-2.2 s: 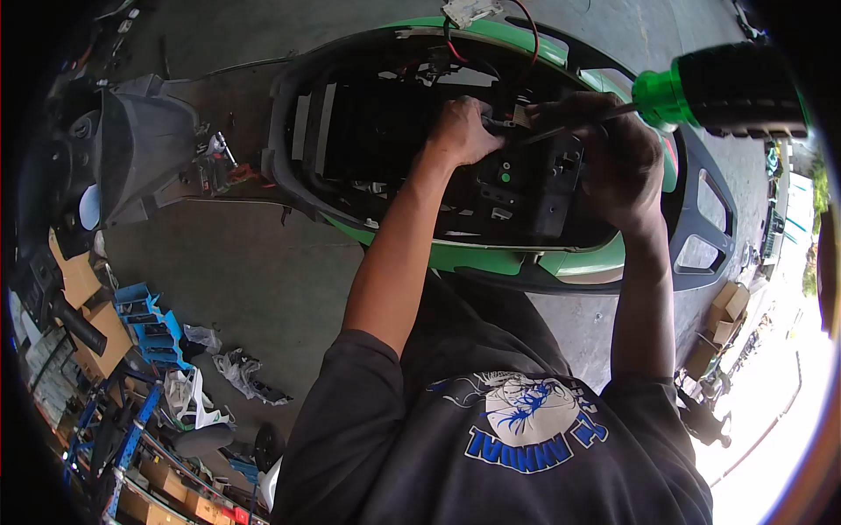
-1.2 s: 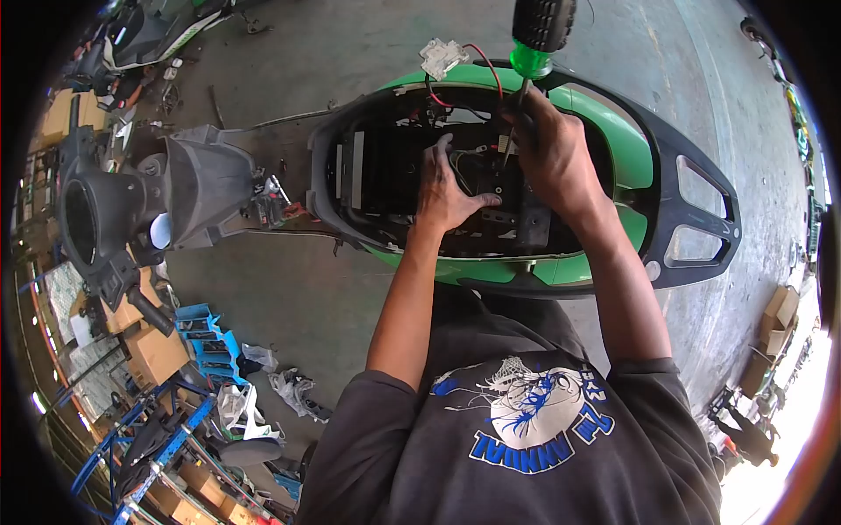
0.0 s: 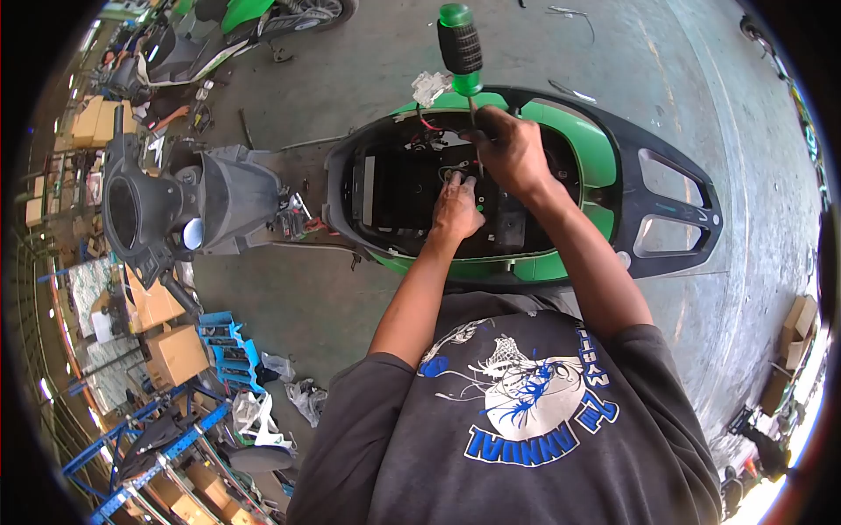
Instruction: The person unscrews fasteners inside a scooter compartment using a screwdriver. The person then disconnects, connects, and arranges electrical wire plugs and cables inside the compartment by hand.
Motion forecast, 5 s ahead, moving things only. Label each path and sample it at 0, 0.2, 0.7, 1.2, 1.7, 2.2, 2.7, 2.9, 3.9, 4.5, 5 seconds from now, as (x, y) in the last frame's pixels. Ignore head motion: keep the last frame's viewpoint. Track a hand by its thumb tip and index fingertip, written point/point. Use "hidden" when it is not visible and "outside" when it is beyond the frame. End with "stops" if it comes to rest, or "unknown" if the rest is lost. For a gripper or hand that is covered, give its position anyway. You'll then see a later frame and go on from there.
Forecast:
green and black screwdriver: (469, 94) (472, 91) (468, 86) (490, 83) (461, 90) (477, 94) (473, 92) (468, 92) (489, 93) (493, 85) (478, 89)
left hand: (474, 209)/(471, 180) (476, 212)/(473, 177) (484, 209)/(480, 171) (480, 206)/(477, 164) (484, 209)/(476, 173) (483, 212)/(478, 166) (484, 214)/(477, 168) (484, 209)/(477, 167) (487, 208)/(468, 164) (476, 216)/(472, 176) (480, 214)/(475, 169)
right hand: (471, 135)/(479, 126) (479, 130)/(482, 126) (478, 142)/(481, 114) (481, 137)/(487, 119) (478, 148)/(480, 133) (488, 153)/(483, 131) (491, 148)/(485, 132) (482, 146)/(482, 130) (469, 148)/(472, 136) (477, 141)/(473, 129) (472, 141)/(476, 137)

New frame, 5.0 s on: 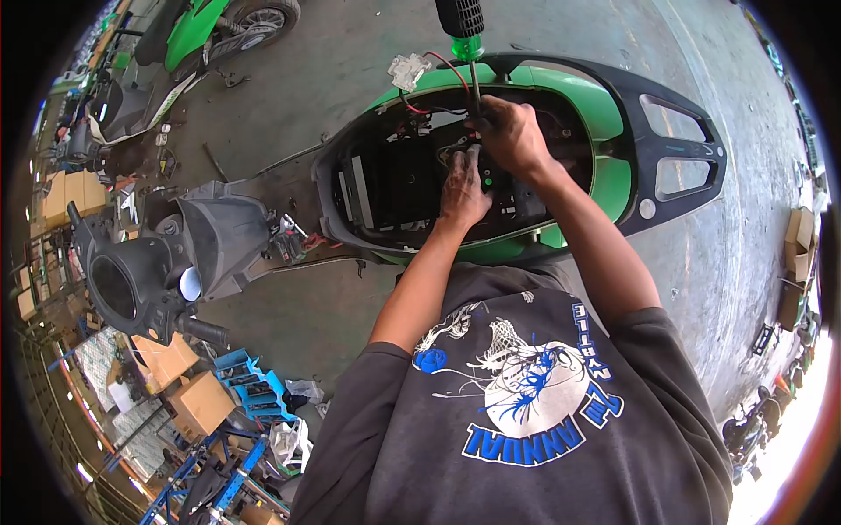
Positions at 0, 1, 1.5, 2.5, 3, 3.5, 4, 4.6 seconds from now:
green and black screwdriver: (470, 62) (473, 60) (486, 73) (429, 81) (452, 78) (445, 69) (481, 76) (647, 99)
left hand: (489, 192)/(476, 147) (486, 194)/(480, 146) (488, 191)/(475, 147) (484, 189)/(474, 152) (488, 189)/(476, 150) (488, 189)/(477, 148) (487, 190)/(478, 153) (434, 204)/(408, 188)
right hand: (476, 118)/(479, 113) (481, 37)/outside (487, 37)/(485, 7) (458, 61)/(442, 48) (465, 37)/(467, 44) (467, 13)/(459, 31) (526, 81)/(517, 59) (647, 162)/(634, 120)

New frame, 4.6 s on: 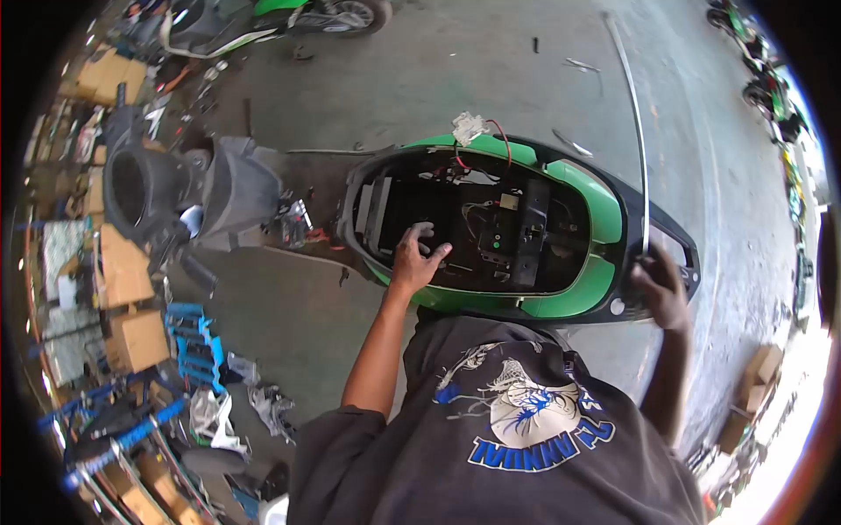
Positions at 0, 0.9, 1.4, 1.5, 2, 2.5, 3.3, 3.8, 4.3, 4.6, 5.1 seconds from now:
green and black screwdriver: (645, 223) (445, 224) hidden hidden hidden hidden hidden hidden (440, 266) stops
left hand: (450, 246)/(432, 225) (341, 273)/(335, 272) (365, 240)/(370, 244) (364, 240)/(369, 245) (334, 251)/(338, 254) (486, 256)/(491, 259) (472, 202)/(477, 196) (459, 198)/(461, 193) (468, 201)/(465, 197) stops
right hand: (628, 268)/(631, 235) (436, 212)/(441, 228) (419, 275)/(426, 273) (421, 275)/(428, 270) (443, 267)/(450, 248) (499, 275)/(503, 258) (533, 255)/(537, 255) (473, 272)/(480, 268) (480, 272)/(483, 268) (490, 262)/(495, 254) (485, 208)/(481, 201)

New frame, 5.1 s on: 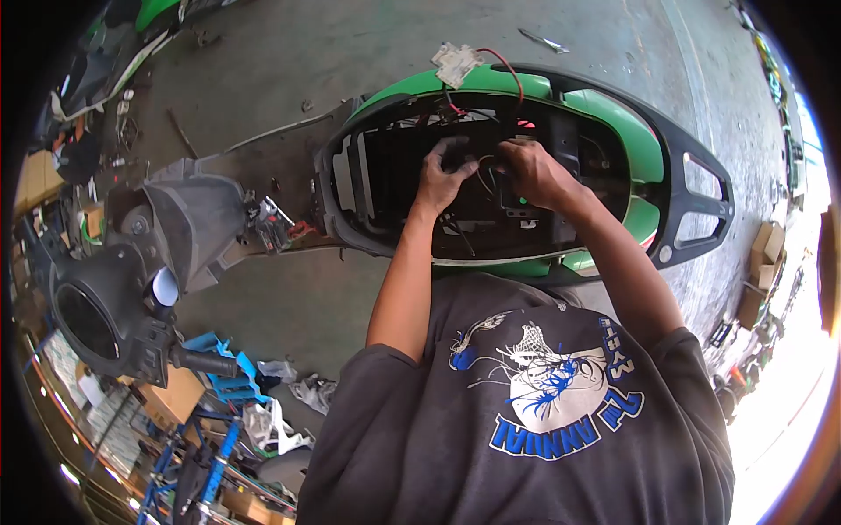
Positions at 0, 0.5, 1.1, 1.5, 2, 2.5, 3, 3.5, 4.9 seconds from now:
left hand: (477, 164)/(469, 146) (494, 179)/(490, 160) (471, 181)/(476, 172) (479, 193)/(481, 183) (476, 177)/(477, 168) (468, 167)/(475, 158) (492, 174)/(494, 167) (492, 172)/(485, 156) (498, 191)/(504, 177)
right hand: (509, 168)/(500, 160) (510, 175)/(501, 164) (506, 178)/(505, 169) (506, 173)/(507, 170) (489, 185)/(488, 173) (496, 187)/(489, 168) (515, 181)/(515, 170) (526, 214)/(521, 194) (518, 202)/(517, 183)

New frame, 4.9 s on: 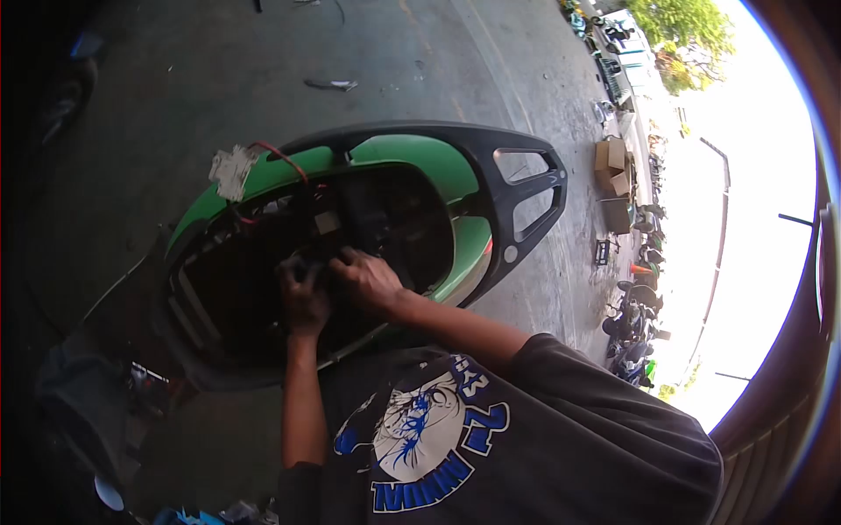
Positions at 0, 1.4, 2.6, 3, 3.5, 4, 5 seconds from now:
green and black screwdriver: hidden hidden (291, 330) (400, 325) (543, 193) (431, 194) (370, 185)
left hand: (320, 280)/(320, 265) (323, 283)/(320, 259) (322, 279)/(334, 267) (285, 270)/(276, 258) (317, 279)/(318, 265) (317, 281)/(324, 266) (310, 272)/(319, 251)
right hand: (343, 284)/(334, 266) (338, 281)/(338, 271) (309, 358)/(308, 353) (468, 386)/(470, 377) (517, 221)/(471, 244) (394, 237)/(379, 258) (346, 231)/(349, 226)

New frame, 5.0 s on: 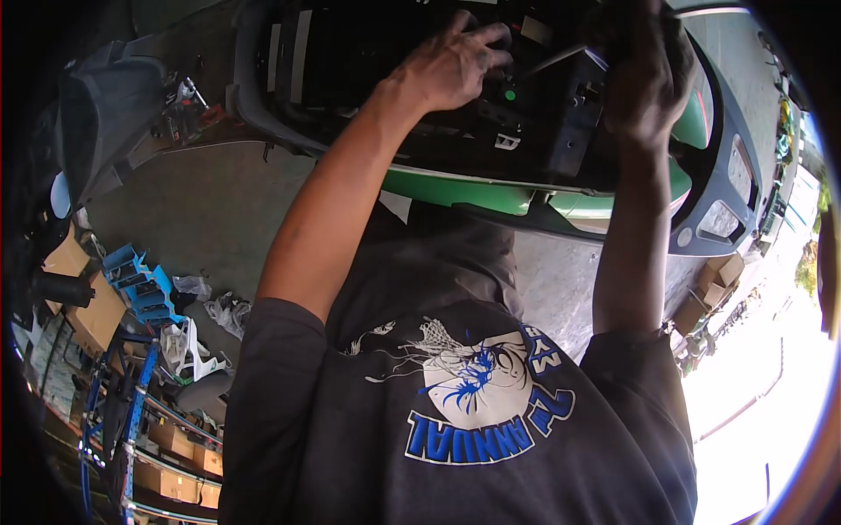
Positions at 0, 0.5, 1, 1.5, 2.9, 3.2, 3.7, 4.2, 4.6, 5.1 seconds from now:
green and black screwdriver: (664, 16) (671, 46) (623, 41) (598, 41) hidden hidden hidden hidden hidden hidden
left hand: (476, 66)/(501, 58) (475, 63)/(496, 54) (484, 65)/(502, 55) (473, 68)/(505, 56) (528, 93)/(535, 74) (486, 105)/(498, 63) (486, 105)/(495, 61) (492, 108)/(506, 64) (496, 110)/(508, 66) (500, 112)/(505, 67)
right hand: (626, 11)/(624, 16) (609, 29)/(619, 38) (616, 38)/(632, 55) (611, 38)/(624, 30) unknown

